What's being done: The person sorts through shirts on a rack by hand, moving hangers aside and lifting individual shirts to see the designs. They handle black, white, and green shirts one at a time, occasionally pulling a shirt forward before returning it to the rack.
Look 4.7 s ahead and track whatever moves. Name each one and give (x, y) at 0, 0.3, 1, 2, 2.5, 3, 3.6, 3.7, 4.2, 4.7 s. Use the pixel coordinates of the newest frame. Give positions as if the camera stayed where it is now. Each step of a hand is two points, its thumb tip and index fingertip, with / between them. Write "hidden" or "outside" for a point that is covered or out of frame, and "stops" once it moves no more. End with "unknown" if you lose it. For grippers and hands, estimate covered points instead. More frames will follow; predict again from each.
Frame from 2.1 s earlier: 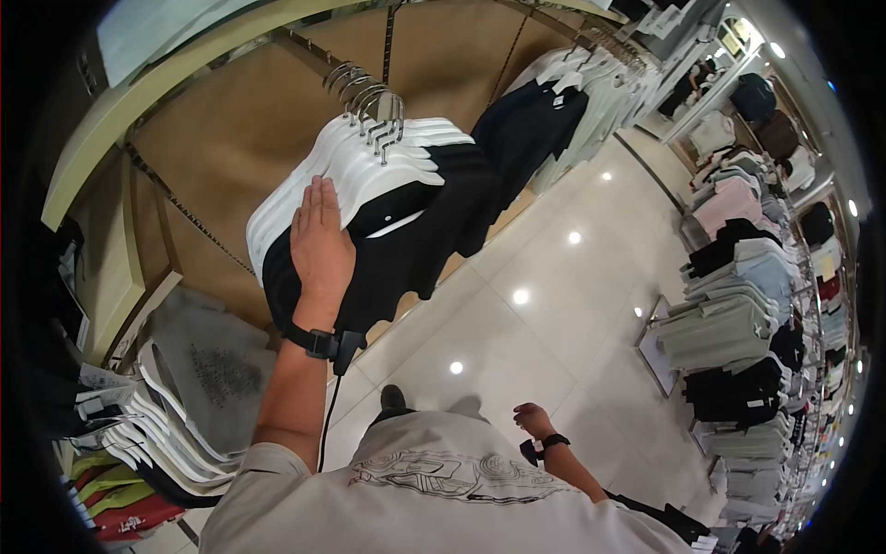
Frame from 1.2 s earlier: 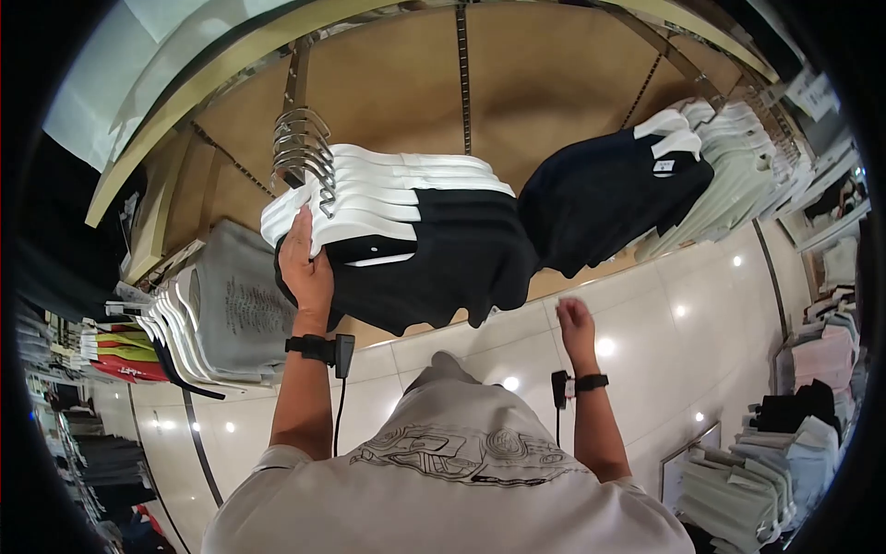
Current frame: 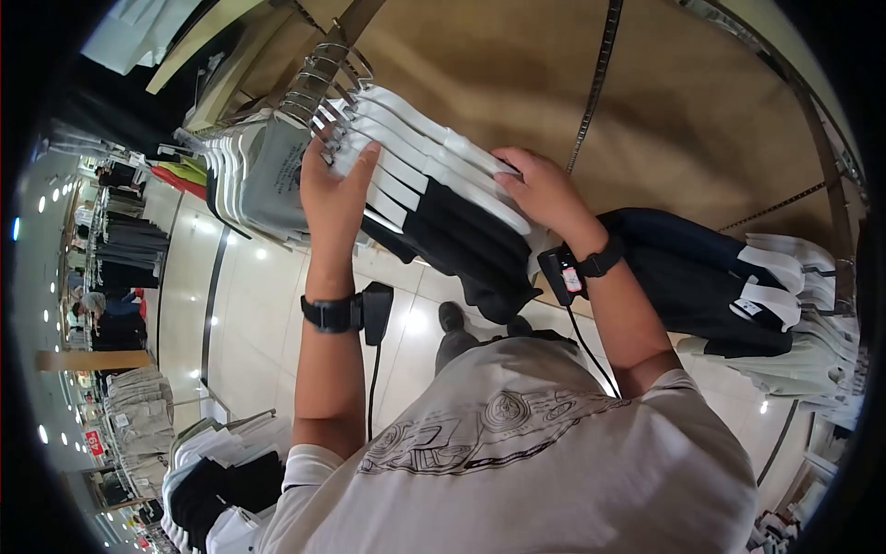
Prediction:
white T-shirt on hanger: (478, 159) (481, 166) (470, 152) (638, 307) (676, 367) (589, 341) (462, 229) (458, 217) (451, 236) (441, 247)
left hand: (377, 145)/(339, 127) (371, 149)/(337, 137) (372, 151)/(334, 136) (371, 163)/(341, 137) (372, 166)/(342, 126) (364, 173)/(333, 132) (328, 157)/(286, 126) (306, 158)/(256, 134) (351, 115)/(304, 82) (390, 152)/(316, 130)
right hand: (497, 177)/(495, 159) (493, 177)/(493, 155) (503, 176)/(513, 162) (724, 334)/(729, 299) (807, 402)/(807, 363) (684, 321)/(687, 272) (485, 233)/(495, 211) (475, 228)/(484, 211) (465, 256)/(470, 223) (478, 280)/(475, 244)

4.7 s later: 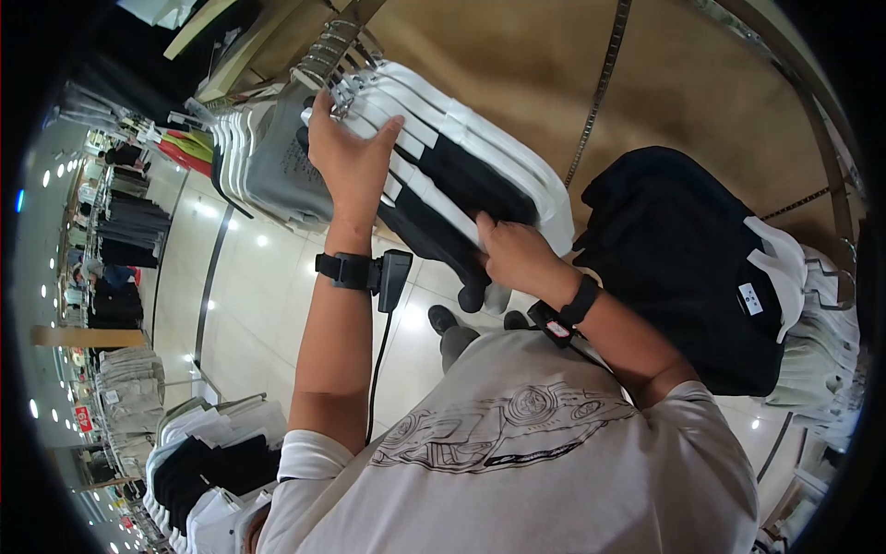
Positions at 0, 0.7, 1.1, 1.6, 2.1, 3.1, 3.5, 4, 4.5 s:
white T-shirt on hanger: (446, 212) (448, 237) (448, 237) (448, 237) (448, 237) (442, 217) (468, 189) (474, 208) (481, 208)
white T-shirt with pale lettering: hidden (455, 134) (451, 144) (469, 124) (585, 220) (672, 299) (666, 273) (676, 280) (693, 290)
black T-shirt on hanger: (422, 242) (422, 242) (422, 242) (422, 242) (422, 242) (422, 245) (436, 233) (446, 237) (458, 236)
left hand: (400, 120)/(329, 95) (385, 136)/(337, 109) (386, 137)/(337, 106) (387, 137)/(342, 109) (389, 136)/(343, 109) (359, 112)/(365, 88) (357, 111)/(368, 92) (363, 112)/(378, 104) (360, 112)/(380, 100)
right hand: (480, 258)/(479, 222) (487, 167)/(487, 149) (470, 170)/(474, 159) (502, 170)/(510, 148) (648, 259)/(657, 240) (791, 339)/(802, 293) (778, 280)/(784, 241) (800, 306)/(804, 264) (819, 311)/(824, 270)

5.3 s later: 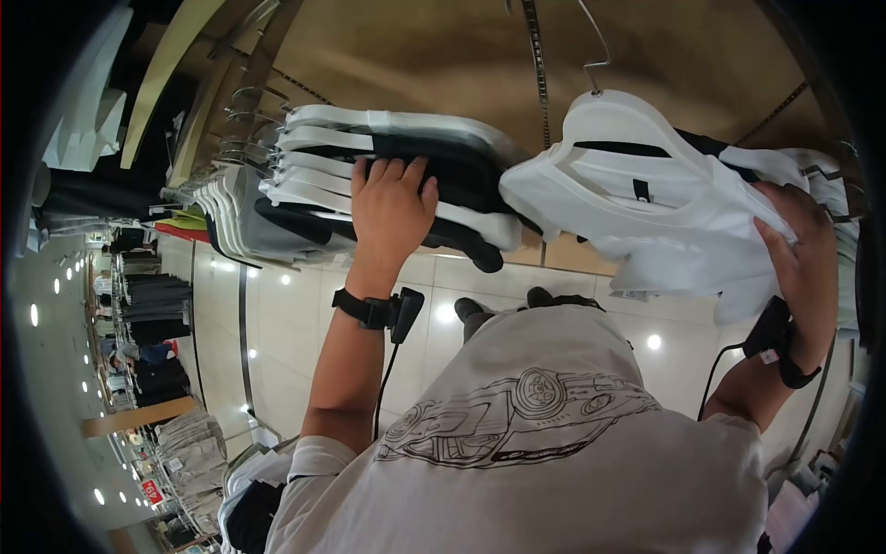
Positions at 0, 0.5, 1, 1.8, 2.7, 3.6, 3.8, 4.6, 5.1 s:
white T-shirt on hanger: (457, 217) (462, 232) (464, 245) (440, 211) stops
white T-shirt with pale lettering: (651, 229) (602, 222) (487, 171) (412, 173) (443, 171) stops
black T-shirt on hanger: (436, 235) (441, 248) (361, 233) (408, 247) stops
black T-shirt with white label: (681, 223) (681, 223) (681, 223) (681, 223) (681, 223) (681, 223) (681, 223) (675, 232) (693, 314)
left hand: (427, 181)/(421, 153) (432, 178)/(431, 153) (421, 202)/(419, 198) (293, 132)/(257, 139) (282, 149)/(278, 152) (277, 152)/(268, 160) (328, 203)/(275, 204) (504, 398)/(503, 397) (610, 319)/(606, 315)
right hand: (768, 226)/(767, 188) (689, 213)/(682, 178) (533, 153)/(517, 118) (438, 200)/(428, 164) (466, 182)/(470, 160) (645, 345)/(646, 348) (650, 362)/(652, 358) (789, 276)/(800, 261) (773, 354)/(780, 340)

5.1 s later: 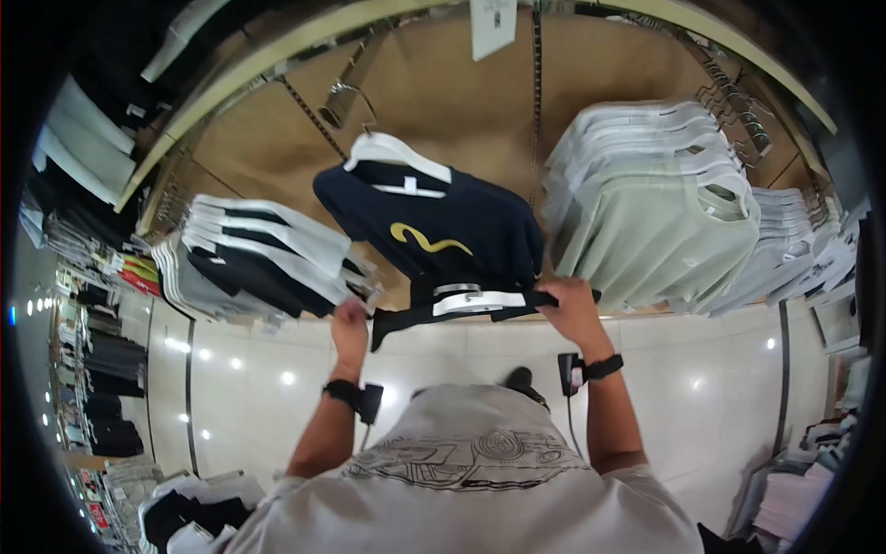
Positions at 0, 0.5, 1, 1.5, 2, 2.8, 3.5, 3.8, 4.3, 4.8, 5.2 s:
black T-shirt with white label: (471, 307) (558, 338) (572, 270) (482, 171) (483, 182) (472, 205) (522, 210) (522, 210) hidden hidden hidden
navy T-shirt with yellow graphic: (429, 233) (446, 233) (388, 225) (435, 236) (429, 249) (395, 244) (436, 254) stops
pale green shirt on hanger: (664, 242) (664, 242) (664, 242) (664, 242) (664, 242) (664, 242) (664, 242) (664, 242) (664, 242) (654, 240) (646, 244)
left hand: (356, 306)/(357, 305) (484, 182)/(476, 152) (444, 254)/(440, 213) (373, 159)/(361, 139) (375, 183)/(355, 167) (363, 174)/(345, 158) (460, 229)/(441, 206) (626, 251)/(634, 219) (749, 269)/(761, 248) (754, 241)/(759, 223) (753, 243)/(756, 228)
right hand: (540, 310)/(541, 292) (619, 362)/(624, 353) (600, 257)/(612, 242) (496, 151)/(504, 134) (470, 182)/(472, 164) (432, 215)/(442, 180) (586, 447)/(589, 447) (595, 480)/(593, 482) (606, 460)/(600, 463) (698, 427)/(694, 429) (767, 201)/(765, 195)

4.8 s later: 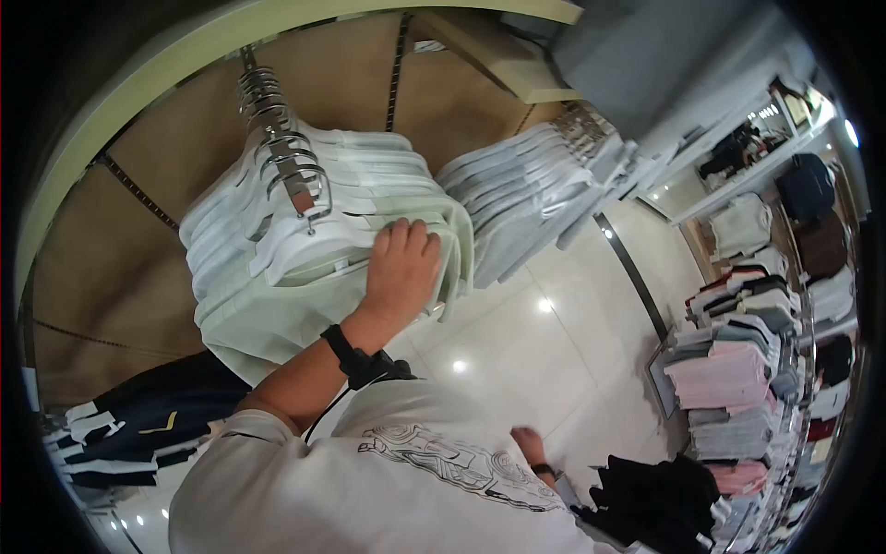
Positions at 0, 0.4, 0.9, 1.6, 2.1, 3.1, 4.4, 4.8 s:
pale green shirt on hanger: (325, 305) (316, 301) (327, 306) (333, 326) (321, 327) (288, 318) (308, 326) (292, 328)
white shirt with dark print: hidden hidden hidden (357, 212) (386, 181) (550, 224) (454, 237) (408, 254)
left hand: (435, 265)/(434, 239) (431, 272)/(430, 248) (431, 265)/(426, 250) (407, 283)/(395, 286) (401, 301)/(392, 299) (370, 253)/(367, 264) (420, 287)/(411, 294) (406, 281)/(374, 281)
right hand: (510, 431)/(508, 432) (439, 199)/(436, 190) (397, 205)/(388, 202) (393, 221)/(364, 207) (428, 199)/(411, 184) (617, 214)/(615, 205) (473, 229)/(454, 209) (440, 256)/(423, 232)

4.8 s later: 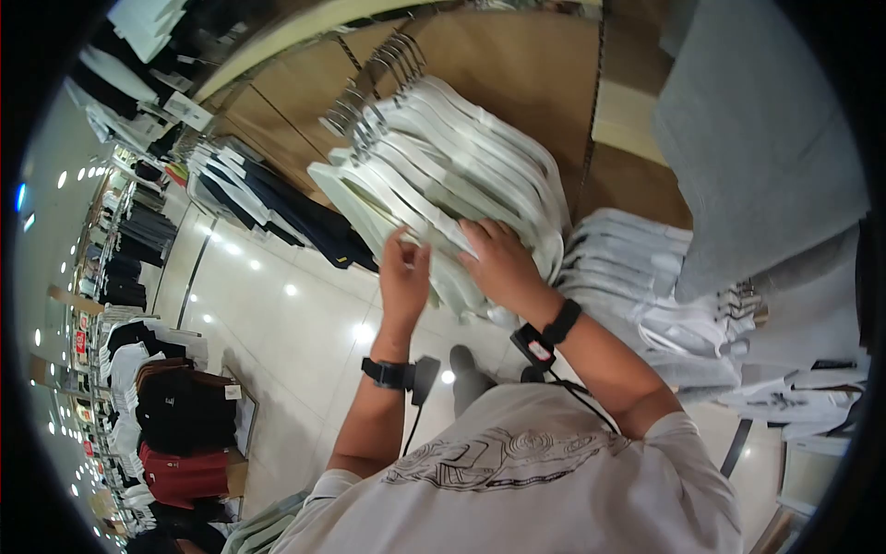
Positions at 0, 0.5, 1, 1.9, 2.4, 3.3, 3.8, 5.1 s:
pale green shirt on hanger: (374, 222) (380, 222) (372, 225) (368, 220) (379, 220) (374, 217) (367, 223) (407, 263)
white shirt with dark print: (436, 229) (475, 235) (453, 252) (434, 255) (441, 255) (433, 240) (428, 228) (435, 246)
white shirt with small logo: hidden hidden (486, 173) (514, 212) (599, 305) (559, 302) (466, 198) (464, 215)
left hand: (427, 249)/(408, 229) (453, 216)/(457, 199) (446, 231)/(444, 221) (466, 225)/(446, 235) (463, 210)/(446, 201) (449, 208)/(443, 193) (441, 231)/(430, 207) (376, 121)/(342, 102)
right hand: (465, 256)/(467, 225) (496, 261)/(505, 242) (492, 186)/(494, 169) (554, 244)/(562, 222) (666, 370)/(670, 351) (630, 315)/(628, 297) (506, 221)/(507, 194) (483, 243)/(504, 228)

